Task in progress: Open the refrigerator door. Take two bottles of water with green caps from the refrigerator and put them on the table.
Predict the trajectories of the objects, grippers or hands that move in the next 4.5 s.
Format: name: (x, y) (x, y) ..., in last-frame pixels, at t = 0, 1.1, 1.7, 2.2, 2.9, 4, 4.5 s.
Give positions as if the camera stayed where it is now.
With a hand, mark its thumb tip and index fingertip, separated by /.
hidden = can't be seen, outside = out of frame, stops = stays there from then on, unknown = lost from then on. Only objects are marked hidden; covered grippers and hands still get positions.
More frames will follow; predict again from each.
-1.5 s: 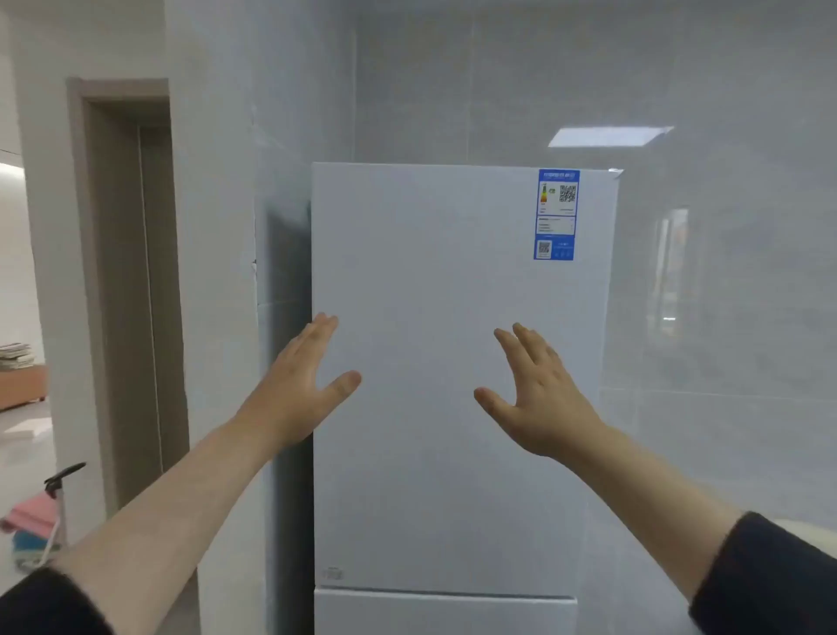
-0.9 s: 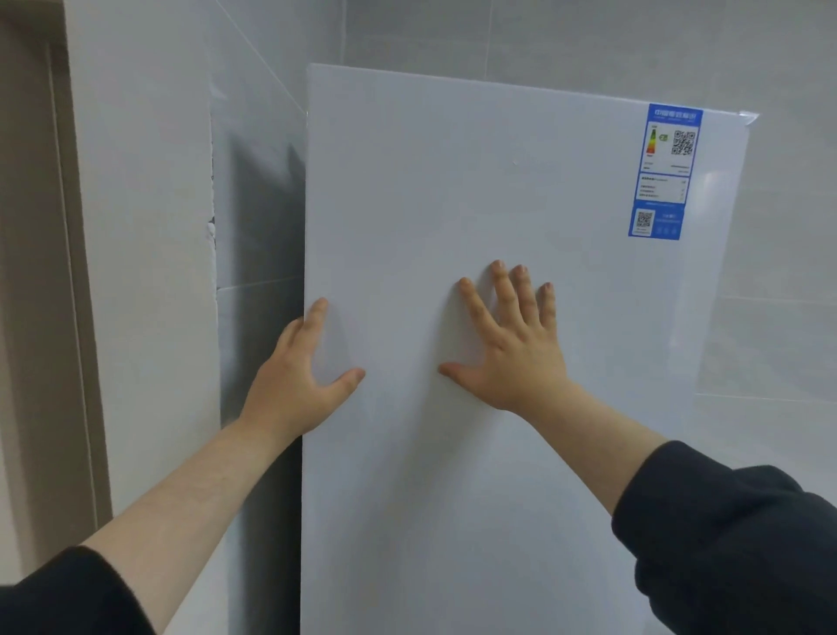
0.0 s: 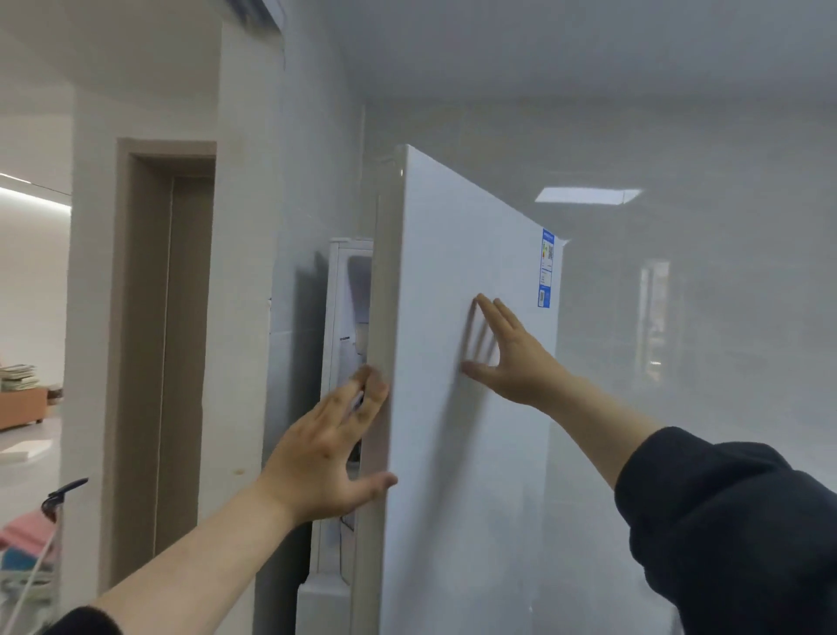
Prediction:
white refrigerator door: (464, 419) (582, 447) (615, 434) stops
green-capped water bottle: hidden (374, 421) (374, 421) (374, 421) (374, 421) (374, 400) (378, 375)
green-capped water bottle: hidden (403, 421) (403, 421) (403, 421) (403, 421) (406, 408) (427, 377)
left hand: (395, 473)/(381, 377) (750, 552)/(806, 450) (495, 262)/(442, 157) (316, 300)/(297, 249) (374, 358)/(362, 329) (389, 392)/(379, 378) (397, 368)/(394, 351)
right hand: (460, 364)/(480, 293) (829, 304)/(834, 199) (724, 253)/(763, 141) (439, 310)/(472, 257) (399, 368)/(423, 343) (401, 401)/(411, 385) (422, 363)/(433, 346)

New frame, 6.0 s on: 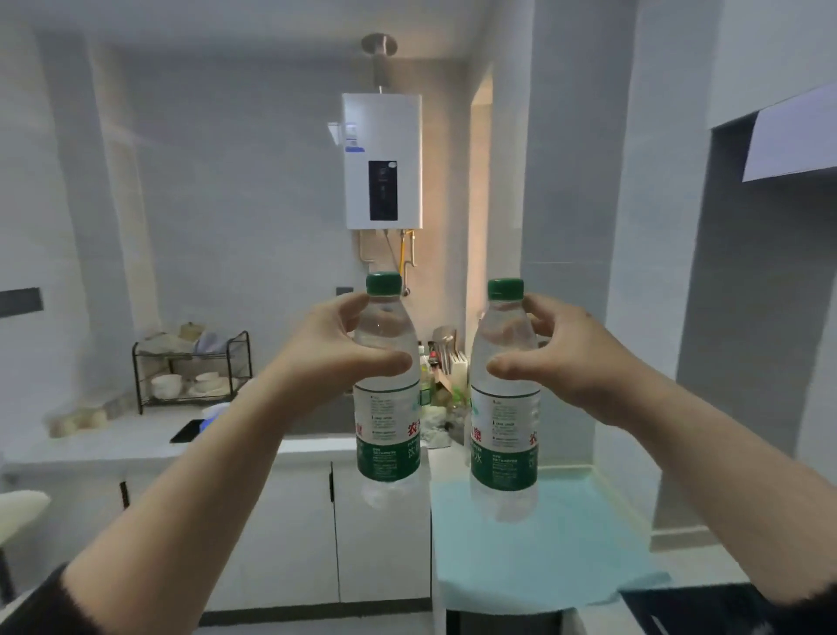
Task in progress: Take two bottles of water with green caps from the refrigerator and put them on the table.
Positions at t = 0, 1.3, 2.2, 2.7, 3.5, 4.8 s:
green-capped water bottle: (386, 390) (466, 446) (467, 458) (467, 458) hidden hidden
green-capped water bottle: (505, 397) (498, 457) (499, 474) (499, 474) hidden hidden
left hand: (411, 361)/(408, 311) (477, 443)/(472, 424) (452, 396)/(432, 364) (362, 336)/(337, 297) unknown
right hand: (485, 367)/(484, 320) (490, 445)/(495, 431) (472, 399)/(482, 369) (395, 342)/(399, 304) outside unknown

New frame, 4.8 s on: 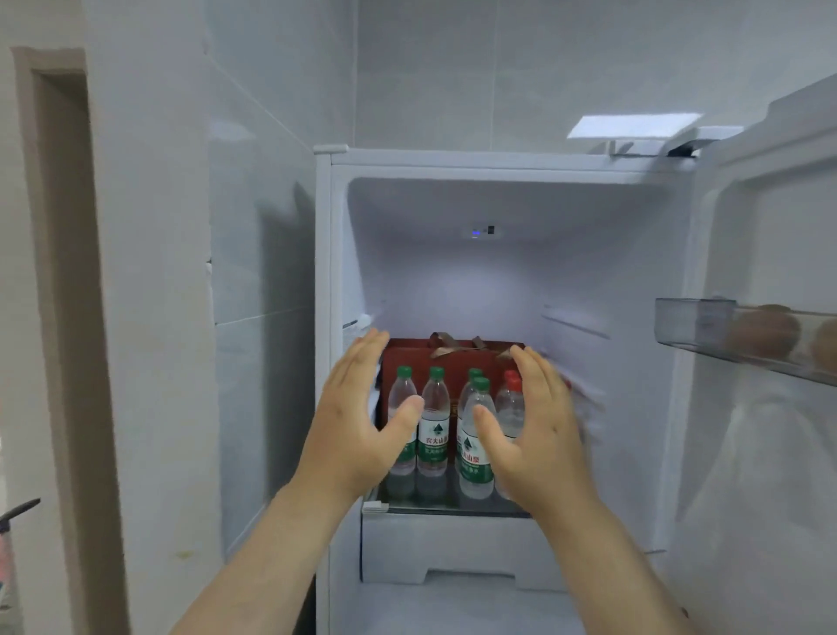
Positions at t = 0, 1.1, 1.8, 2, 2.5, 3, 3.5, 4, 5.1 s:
green-capped water bottle: (403, 422) (403, 409) (406, 397) (398, 397) (479, 424) hidden hidden hidden hidden
green-capped water bottle: (477, 439) (468, 434) (482, 393) (519, 399) (691, 474) hidden hidden hidden hidden
left hand: (422, 395)/(391, 327) (419, 400)/(397, 391) (423, 379)/(398, 350) (418, 380)/(394, 346) (508, 434)/(498, 345) unknown
right hand: (475, 408)/(510, 345) (450, 434)/(471, 405) (458, 372)/(485, 354) (487, 366)/(512, 355) (628, 416)/(682, 368) unknown

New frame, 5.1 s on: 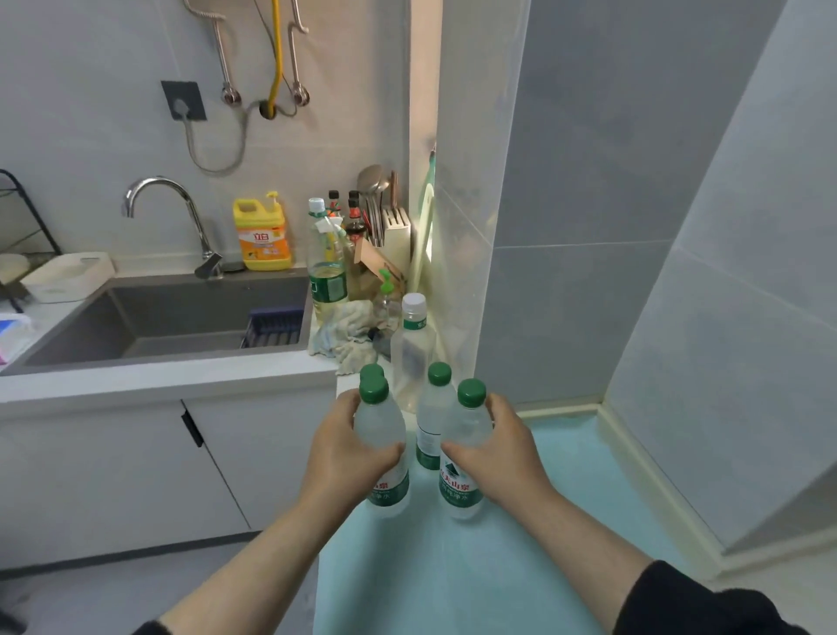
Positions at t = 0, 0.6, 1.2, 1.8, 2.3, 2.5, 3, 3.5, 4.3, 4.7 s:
green-capped water bottle: (381, 448) (383, 461) (254, 601) hidden hidden hidden hidden hidden hidden hidden
green-capped water bottle: (464, 449) (442, 458) (440, 492) stops
left hand: (402, 445)/(382, 398) (410, 471)/(387, 418) outside unknown
right hand: (441, 444)/(466, 405) (418, 468)/(447, 417) (173, 331)/(277, 159) unknown

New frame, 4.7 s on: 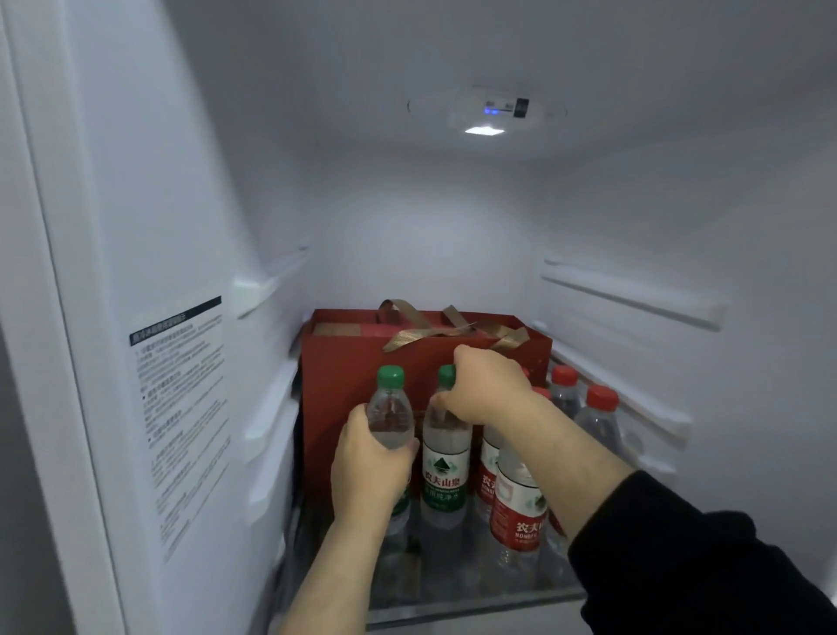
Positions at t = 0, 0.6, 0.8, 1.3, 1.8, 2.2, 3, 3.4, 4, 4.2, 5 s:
green-capped water bottle: (391, 448) (350, 458) (351, 461) (405, 479) hidden hidden hidden hidden hidden hidden hidden
green-capped water bottle: (446, 448) (420, 454) (427, 450) (563, 483) hidden hidden hidden hidden hidden hidden hidden
left hand: (417, 436)/(390, 419) (382, 455)/(354, 432) (381, 452)/(357, 431) (462, 481)/(408, 420) unknown
right hand: (429, 393)/(456, 373) (393, 466)/(418, 434) (402, 457)/(424, 431) (540, 525)/(582, 454) unknown

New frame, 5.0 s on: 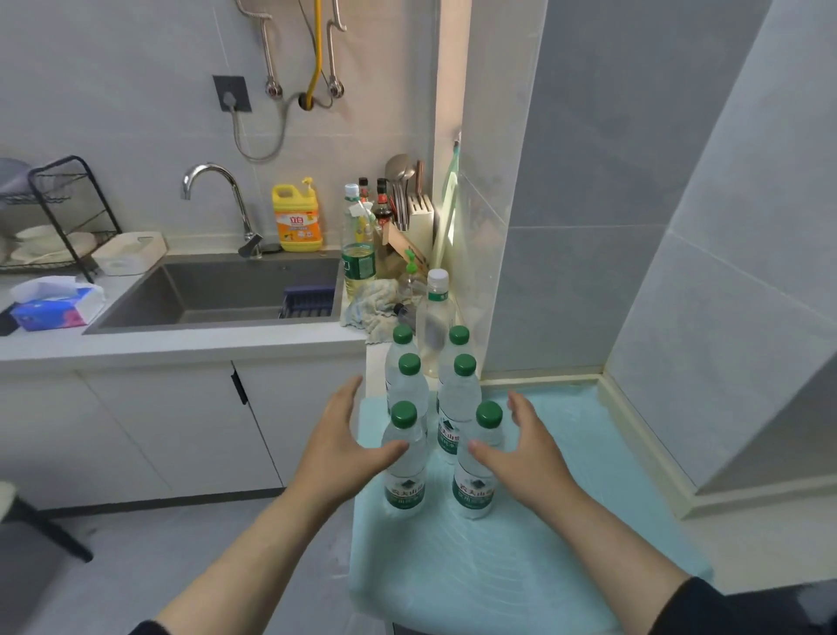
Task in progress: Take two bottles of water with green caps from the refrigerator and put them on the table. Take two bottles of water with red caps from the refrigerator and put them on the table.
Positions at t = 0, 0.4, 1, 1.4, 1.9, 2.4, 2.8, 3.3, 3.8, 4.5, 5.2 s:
left hand: (408, 442)/(358, 366) (30, 348)/outside unknown
right hand: (468, 443)/(502, 390) (354, 282)/(425, 124) unknown

